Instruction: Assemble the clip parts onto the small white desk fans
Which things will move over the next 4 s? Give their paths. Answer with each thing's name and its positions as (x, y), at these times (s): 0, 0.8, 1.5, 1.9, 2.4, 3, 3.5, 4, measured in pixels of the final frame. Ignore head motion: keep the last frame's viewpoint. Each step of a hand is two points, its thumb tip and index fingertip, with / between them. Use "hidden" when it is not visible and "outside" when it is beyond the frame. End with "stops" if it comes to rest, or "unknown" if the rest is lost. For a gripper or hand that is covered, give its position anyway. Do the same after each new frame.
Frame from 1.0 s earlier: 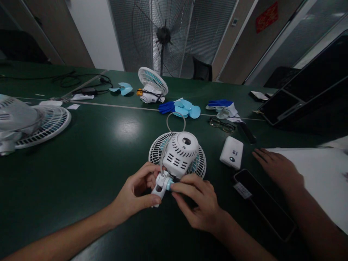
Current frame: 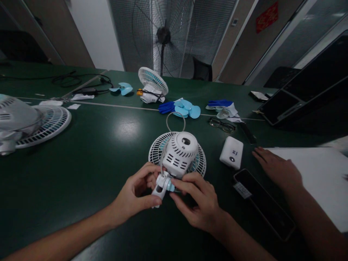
left hand: (162, 203)/(164, 172) (163, 202)/(164, 179) (163, 191)/(161, 177) (164, 192)/(162, 178) (164, 193)/(162, 178) (165, 192)/(162, 178) (164, 192)/(163, 178) (161, 194)/(161, 165)
right hand: (176, 193)/(172, 183) (175, 189)/(175, 194) (173, 194)/(171, 186) (173, 191)/(173, 191) (177, 193)/(171, 189) (175, 194)/(171, 187) (173, 193)/(173, 188) (168, 213)/(156, 203)

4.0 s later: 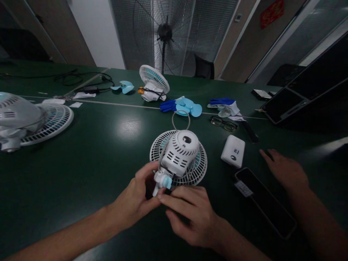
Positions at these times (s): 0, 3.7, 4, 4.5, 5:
small white fan with dark motor opening: (179, 154) (116, 105) stops
small white fan with light blue cap: (25, 119) hidden (136, 159) (194, 151) (192, 148)
light blue screw knob: (167, 182) (104, 114) stops
white clip bracket: (159, 183) (103, 121) stops
white clip bracket: hidden hidden (122, 241) (163, 199) (154, 194)
right hand: (169, 211)/(158, 201) (185, 175)/(176, 175) (156, 231)/(149, 206) (159, 208)/(166, 177) (161, 206)/(167, 185)

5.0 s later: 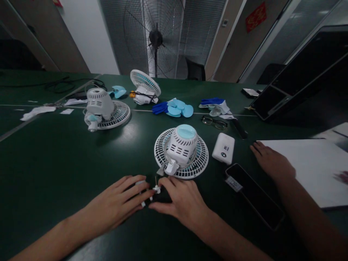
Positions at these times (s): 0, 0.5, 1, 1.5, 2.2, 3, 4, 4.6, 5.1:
small white fan with light blue cap: (182, 148) (182, 148) (182, 148) (182, 148) (182, 148) (182, 148) (181, 146) (181, 147) (174, 147)
white clip bracket: (144, 194) (155, 178) (157, 177) (160, 170) (161, 168) (160, 169) (164, 172) (161, 171) (161, 176)
white screw knob: (157, 188) (188, 192) (185, 172) (175, 171) (178, 172) (177, 167) (173, 171) (171, 172) (170, 173)
left hand: (139, 204)/(154, 194) (162, 179)/(160, 169) (160, 181)/(159, 169) (161, 178)/(162, 162) (160, 176)/(161, 162) (160, 177)/(164, 163) (164, 179)/(168, 162) (161, 177)/(171, 166) (162, 182)/(169, 172)
right hand: (152, 206)/(158, 185) (184, 195)/(184, 192) (185, 175)/(184, 177) (177, 177)/(177, 172) (179, 175)/(176, 171) (180, 174)/(174, 171) (177, 173)/(175, 170) (175, 177)/(170, 171) (173, 175)/(172, 180)

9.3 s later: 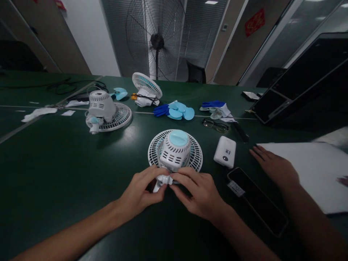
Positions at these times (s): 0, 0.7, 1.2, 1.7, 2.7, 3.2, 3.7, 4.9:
right hand: (174, 187)/(171, 178) (173, 182)/(172, 183) (173, 183)/(171, 180) (174, 187)/(170, 178) (172, 181)/(173, 186) (178, 184)/(171, 177) (170, 180)/(172, 189) (175, 187)/(170, 181)

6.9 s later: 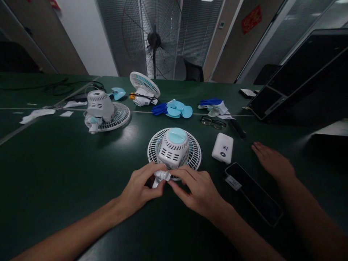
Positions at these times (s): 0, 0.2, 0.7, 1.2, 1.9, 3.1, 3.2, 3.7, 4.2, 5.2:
right hand: (172, 183)/(169, 176) (170, 175)/(171, 185) (174, 181)/(166, 172) (172, 179)/(165, 174) (171, 180)/(169, 178) (170, 183)/(170, 173) (171, 182)/(169, 172) (170, 181)/(169, 176) (171, 176)/(171, 179) (171, 172)/(173, 188)

